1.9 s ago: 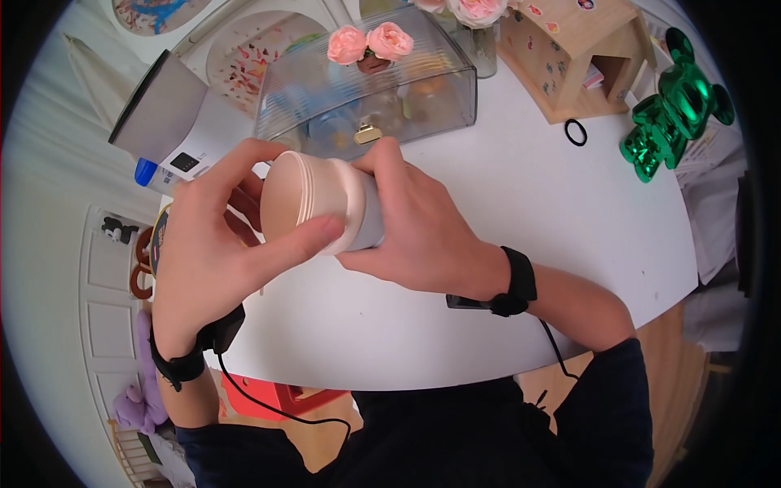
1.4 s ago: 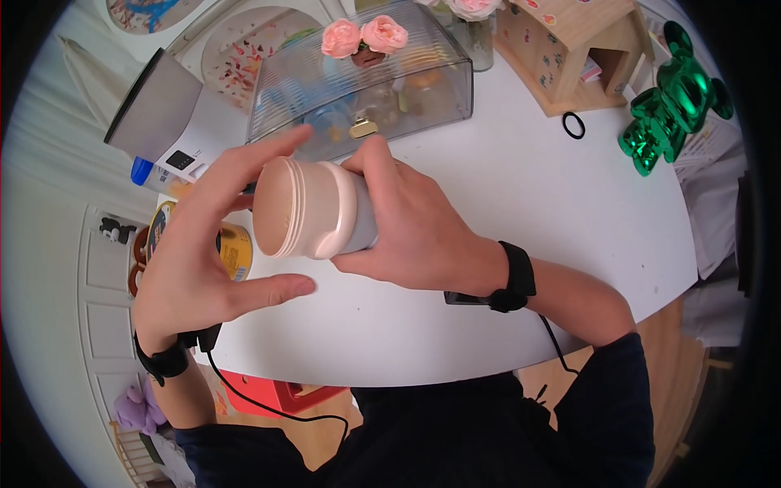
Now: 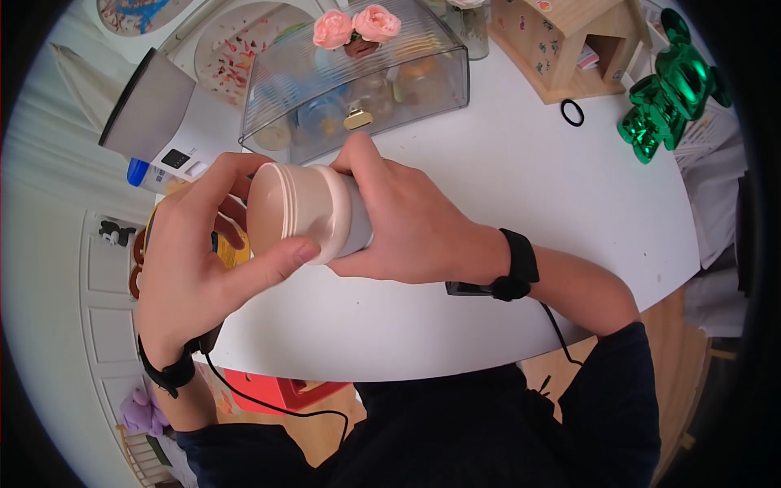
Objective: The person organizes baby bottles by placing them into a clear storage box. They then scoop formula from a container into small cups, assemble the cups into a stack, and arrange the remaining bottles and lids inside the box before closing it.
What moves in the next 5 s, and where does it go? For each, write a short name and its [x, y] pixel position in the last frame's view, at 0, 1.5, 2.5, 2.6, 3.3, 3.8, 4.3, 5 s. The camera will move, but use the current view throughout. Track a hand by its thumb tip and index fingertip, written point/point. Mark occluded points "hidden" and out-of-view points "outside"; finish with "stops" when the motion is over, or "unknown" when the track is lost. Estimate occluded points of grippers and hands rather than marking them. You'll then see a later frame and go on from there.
pink formula cup: [299, 213] [306, 217] [360, 198] [360, 191] [361, 176] [350, 177] [350, 179] [348, 172]
gray formula cup: [359, 217] [372, 248] hidden hidden hidden hidden hidden hidden
dark navy formula cup: [305, 184] [305, 184] [305, 184] [304, 195] [299, 164] [285, 175] [277, 172] [282, 168]
left hand: [299, 272]/[272, 177] [308, 264]/[303, 162] [313, 220]/[287, 166] [319, 215]/[294, 169] [312, 163]/[272, 163] [273, 136]/[264, 184] [286, 167]/[260, 172] [254, 105]/[248, 190]
right hand: [333, 255]/[345, 175] [335, 282]/[327, 205] [370, 234]/[369, 174] [371, 226]/[374, 168] [343, 219]/[361, 149] [342, 220]/[361, 135] [338, 226]/[358, 137] [337, 216]/[358, 117]

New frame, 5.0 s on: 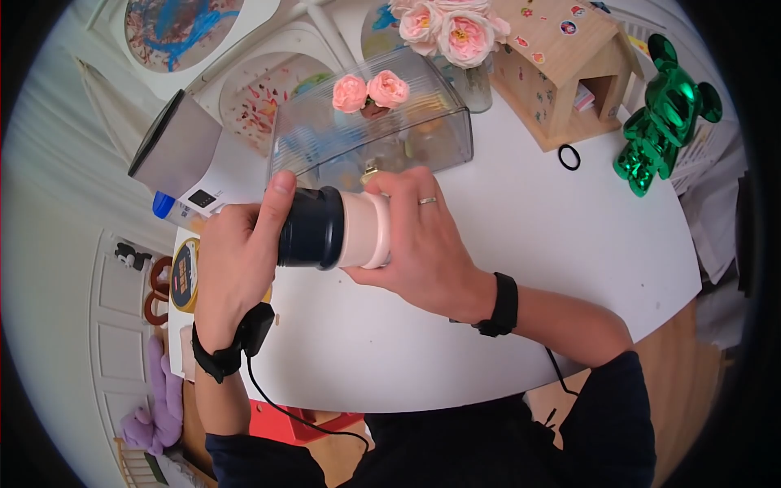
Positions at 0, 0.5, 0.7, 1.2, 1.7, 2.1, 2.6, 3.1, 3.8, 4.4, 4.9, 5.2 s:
pink formula cup: [364, 229] [367, 219] [379, 197] [381, 209] [376, 207] [382, 224] [386, 217] [382, 221] [383, 228] [379, 223] [376, 236] [377, 235]
dark navy formula cup: [310, 227] [313, 213] [326, 188] [319, 196] [328, 196] [330, 206] [339, 203] [334, 209] [334, 220] [333, 216] [331, 235] [331, 233]
left hand: [286, 172]/[277, 239] [288, 157]/[279, 228] [312, 141]/[293, 210] [316, 203]/[300, 183] [318, 169]/[289, 210] [332, 185]/[297, 212] [333, 183]/[298, 217] [329, 197]/[298, 217] [332, 248]/[320, 195] [336, 227]/[313, 207] [309, 283]/[323, 203] [334, 283]/[312, 195]
right hand: [354, 265]/[373, 184] [361, 253]/[360, 177] [366, 230]/[368, 155] [360, 248]/[355, 166] [360, 243]/[363, 163] [363, 251]/[368, 176] [368, 246]/[389, 226] [363, 253]/[386, 231] [366, 254]/[378, 211] [367, 253]/[377, 201] [366, 264]/[370, 203] [365, 262]/[371, 202]

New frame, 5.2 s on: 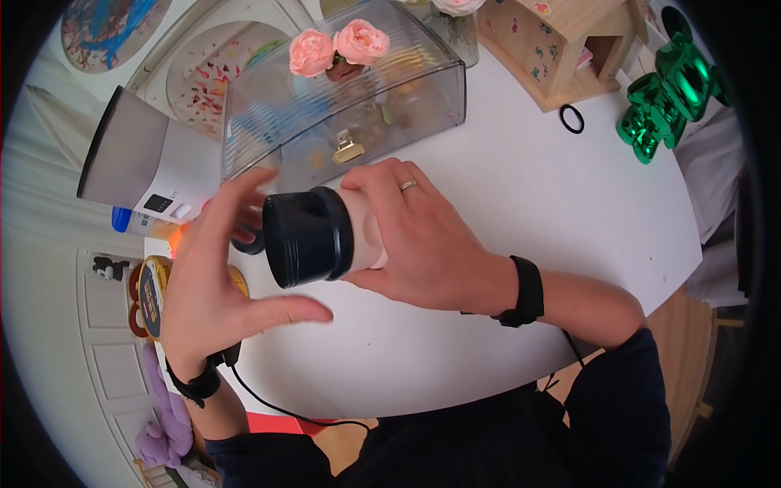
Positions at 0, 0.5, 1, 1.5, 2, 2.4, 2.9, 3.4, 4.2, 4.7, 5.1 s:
pink formula cup: [366, 231] [364, 234] [369, 248] [372, 245] [358, 251] [372, 259] [378, 259] [380, 257] [376, 247] [374, 239] [373, 272]
gray formula cup: hidden hidden hidden hidden [376, 272] [381, 270] [386, 270] [387, 266] [355, 267] hidden hidden
dark navy formula cup: [307, 237] [308, 240] [314, 256] [320, 256] [308, 260] [327, 244] [330, 249] [337, 249] [355, 234] [336, 233] [329, 259]
dark domed lid with loop: [249, 239] [249, 239] [249, 239] [249, 239] [249, 239] [249, 239] [246, 235] [242, 258] [250, 237] [223, 245] [213, 264]
left hand: [322, 306]/[275, 193] [312, 309]/[291, 202] [303, 303]/[309, 229] [329, 302]/[301, 222] [309, 301]/[306, 223] [278, 283]/[253, 189] [241, 230]/[223, 216] [194, 260]/[185, 249] [299, 260]/[247, 176] [273, 268]/[213, 188] [264, 296]/[193, 208]
right hand: [354, 263]/[355, 191] [356, 264]/[353, 195] [354, 282]/[350, 213] [366, 277]/[353, 214] [359, 283]/[348, 218] [358, 279]/[341, 210] [364, 280]/[350, 220] [364, 277]/[352, 217] [353, 263]/[342, 183] [345, 268]/[327, 173] [345, 290]/[302, 203]

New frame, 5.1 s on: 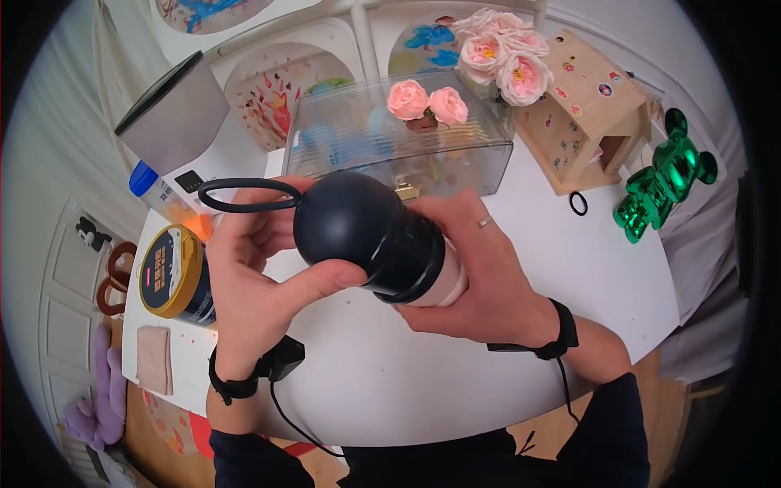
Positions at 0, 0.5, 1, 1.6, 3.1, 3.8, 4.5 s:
pink formula cup: [447, 278] [445, 268] [447, 295] [454, 311] hidden [266, 228] [268, 217]
gray formula cup: hidden hidden [451, 325] [453, 344] [364, 345] [274, 241] [276, 231]
dark navy formula cup: [410, 262] [417, 253] [417, 270] [421, 305] hidden [256, 208] [259, 198]
dark domed lid with loop: [349, 222] [362, 219] [358, 222] [346, 268] [312, 267] [229, 178] [237, 171]
left hand: [361, 274]/[303, 179] [383, 255]/[335, 190] [382, 259]/[360, 180] [343, 323]/[353, 182] [361, 304]/[314, 185] [249, 164]/[214, 163] [256, 152]/[225, 159]
right hand: [407, 297]/[410, 207] [416, 286]/[413, 204] [410, 320]/[392, 226] [417, 345]/[380, 260] [393, 349]/[376, 241] [476, 213]/[487, 182] [486, 205]/[497, 202]

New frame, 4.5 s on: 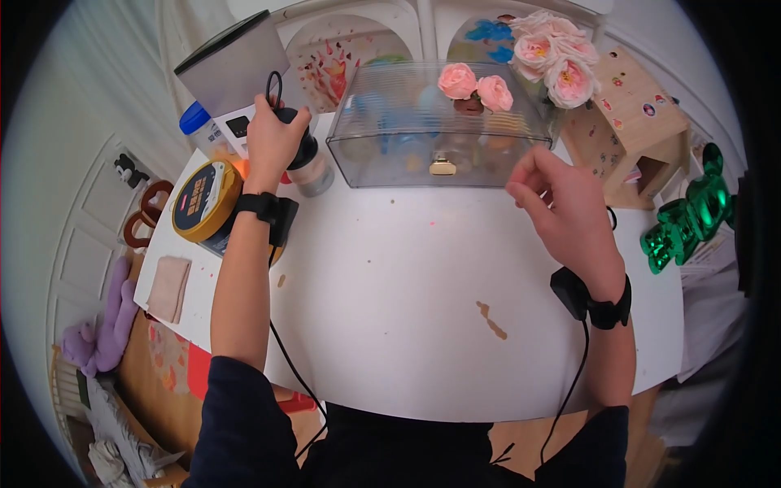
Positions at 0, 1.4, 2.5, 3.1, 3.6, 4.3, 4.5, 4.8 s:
yellow and navy formula can: [214, 207] [214, 207] [237, 205] [226, 180] stops
small vase with two pink roses: [473, 91] [468, 85] [432, 90] [470, 226] [465, 233] [474, 233] [476, 232] [464, 240]
handful of pink confetti: hidden hidden [195, 225] [195, 225] [201, 226] [209, 227] stops
left hand: [309, 107]/[278, 109] [352, 172]/[336, 136] [230, 188]/[214, 158] [195, 154]/[198, 141] [216, 223]/[214, 208] [219, 200]/[217, 190] [217, 213]/[209, 205] [220, 212]/[214, 211]
right hand: [514, 187]/[525, 187] [465, 109]/[476, 83] [422, 113]/[440, 93] [467, 245]/[474, 215] [465, 249]/[468, 217] [474, 252]/[479, 220] [474, 253]/[477, 220] [464, 258]/[468, 228]

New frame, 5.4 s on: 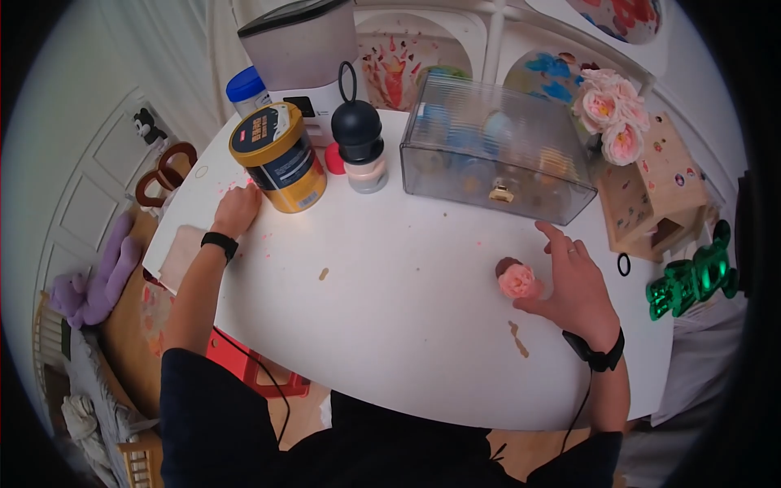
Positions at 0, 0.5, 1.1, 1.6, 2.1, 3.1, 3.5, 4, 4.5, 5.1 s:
small vase with two pink roses: [516, 279] [511, 274] [511, 286] [510, 304] [509, 256] stops
handful of pink confetti: [251, 205] [248, 191] [252, 220] [272, 236] [397, 227] hidden hidden [539, 238] [546, 240] [551, 236]
left hand: [257, 191]/[249, 198] [245, 183]/[241, 198] [257, 199]/[253, 213] [278, 212]/[268, 226] [415, 200]/[396, 215] [532, 206]/[504, 208] [541, 214]/[512, 212] [521, 190]/[488, 197] [544, 219]/[511, 221] [548, 242]/[517, 241]
right hand: [525, 304]/[541, 229] [521, 291]/[527, 270] [513, 278]/[511, 263] [527, 318]/[525, 272] [509, 289]/[514, 252] [535, 290]/[542, 242] [523, 293]/[535, 266] [556, 264]/[562, 244] stops

